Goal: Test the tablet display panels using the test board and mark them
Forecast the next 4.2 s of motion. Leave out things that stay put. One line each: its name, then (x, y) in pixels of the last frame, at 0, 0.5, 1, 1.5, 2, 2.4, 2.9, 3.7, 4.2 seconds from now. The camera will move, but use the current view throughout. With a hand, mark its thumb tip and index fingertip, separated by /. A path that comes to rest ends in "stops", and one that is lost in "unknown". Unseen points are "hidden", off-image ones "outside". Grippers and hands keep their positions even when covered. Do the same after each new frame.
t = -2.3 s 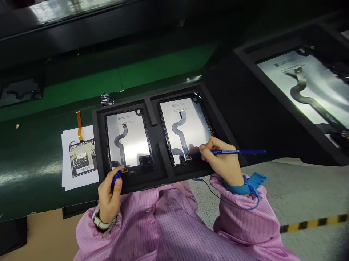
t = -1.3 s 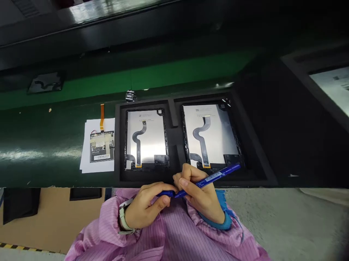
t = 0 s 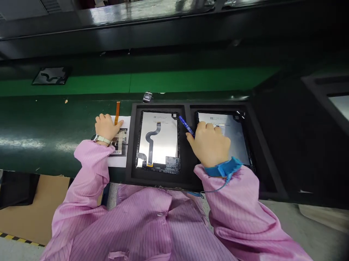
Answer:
blue marker pen: (191, 131) (197, 141) stops
orange flex cable: (117, 113) (110, 110) (125, 123) (135, 136) (135, 137) (132, 135) (128, 133) (119, 131) (119, 131)
left hand: (121, 119)/(115, 118) (113, 107)/(117, 116) (130, 123)/(132, 128) (137, 134)/(136, 140) (137, 135)/(136, 141) (139, 136)/(136, 140) (136, 133)/(135, 133) (121, 156)/(126, 147) (132, 163)/(138, 156)
right hand: (187, 131)/(192, 133) (150, 130)/(147, 132) (141, 136)/(148, 143) (142, 136)/(144, 140) (141, 136)/(143, 140) (140, 135)/(143, 140) (147, 133)/(146, 131) (178, 149)/(177, 144) (176, 145)/(181, 146)

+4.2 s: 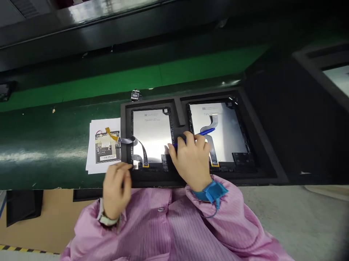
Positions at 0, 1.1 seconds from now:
tablet display panel: (152, 138) (143, 131)
right hand: (170, 143)/(176, 143) (150, 139)/(150, 129)

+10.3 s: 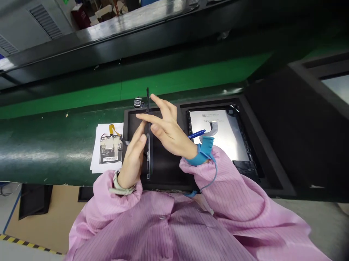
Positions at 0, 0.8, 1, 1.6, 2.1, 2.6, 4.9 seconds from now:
tablet display panel: (148, 135) (152, 136) (156, 135) (159, 143) (155, 147) (155, 147) (118, 75)
orange flex cable: (113, 130) (113, 130) (113, 130) (113, 130) (114, 139) (111, 136) (110, 119)
left hand: (143, 135)/(148, 125) (119, 160)/(122, 152) (119, 160)/(122, 151) (125, 161)/(127, 154) (120, 144)/(122, 146) (122, 145)/(124, 150) (101, 63)/(107, 66)
right hand: (150, 127)/(135, 117) (155, 132)/(143, 116) (157, 132)/(148, 116) (178, 144)/(178, 121) (159, 149)/(163, 132) (127, 146)/(127, 150) (183, 139)/(176, 142)

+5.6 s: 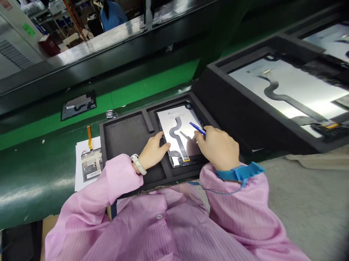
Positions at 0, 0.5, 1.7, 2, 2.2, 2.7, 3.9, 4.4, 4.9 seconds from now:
blue marker pen: (202, 131) (215, 128) (151, 151) (158, 134) (147, 136) (161, 144) stops
tablet display panel: (182, 135) (188, 133) (131, 152) stops
orange flex cable: (89, 138) (89, 138) (89, 138) (89, 138) (89, 142) (88, 140) (106, 154) stops
left hand: (170, 144)/(168, 134) (181, 138)/(172, 124) (95, 148)/(97, 143) (95, 144)/(91, 137) (92, 139)/(82, 132) (92, 139)/(97, 143) (111, 152)/(111, 157) stops
right hand: (199, 132)/(203, 134) (205, 128)/(205, 130) (145, 150)/(146, 142) (161, 140)/(158, 128) (143, 142)/(145, 133) (115, 149)/(113, 147) (115, 153)/(118, 157) stops

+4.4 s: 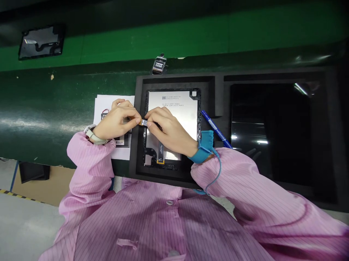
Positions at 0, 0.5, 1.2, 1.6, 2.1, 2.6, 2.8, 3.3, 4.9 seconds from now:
tablet display panel: (172, 129) (172, 129) (172, 129) (172, 129) (172, 129) (172, 129) (172, 129) (172, 129) (151, 114)
orange flex cable: (139, 122) (140, 121) (139, 121) (132, 121) (121, 120) (121, 120) (121, 120) (121, 120) hidden
left hand: (140, 120)/(138, 127) (141, 120)/(139, 126) (142, 119)/(139, 124) (143, 121)/(140, 125) (121, 114)/(123, 111) (123, 145)/(128, 133) (122, 145)/(127, 132) (157, 171)/(157, 155) (114, 128)/(127, 116)
right hand: (148, 122)/(149, 129) (148, 122)/(149, 129) (148, 121)/(149, 129) (148, 122)/(149, 129) (160, 124)/(157, 115) (188, 160)/(193, 142) (191, 165)/(198, 146) (190, 161)/(200, 140) (182, 167)/(188, 122)

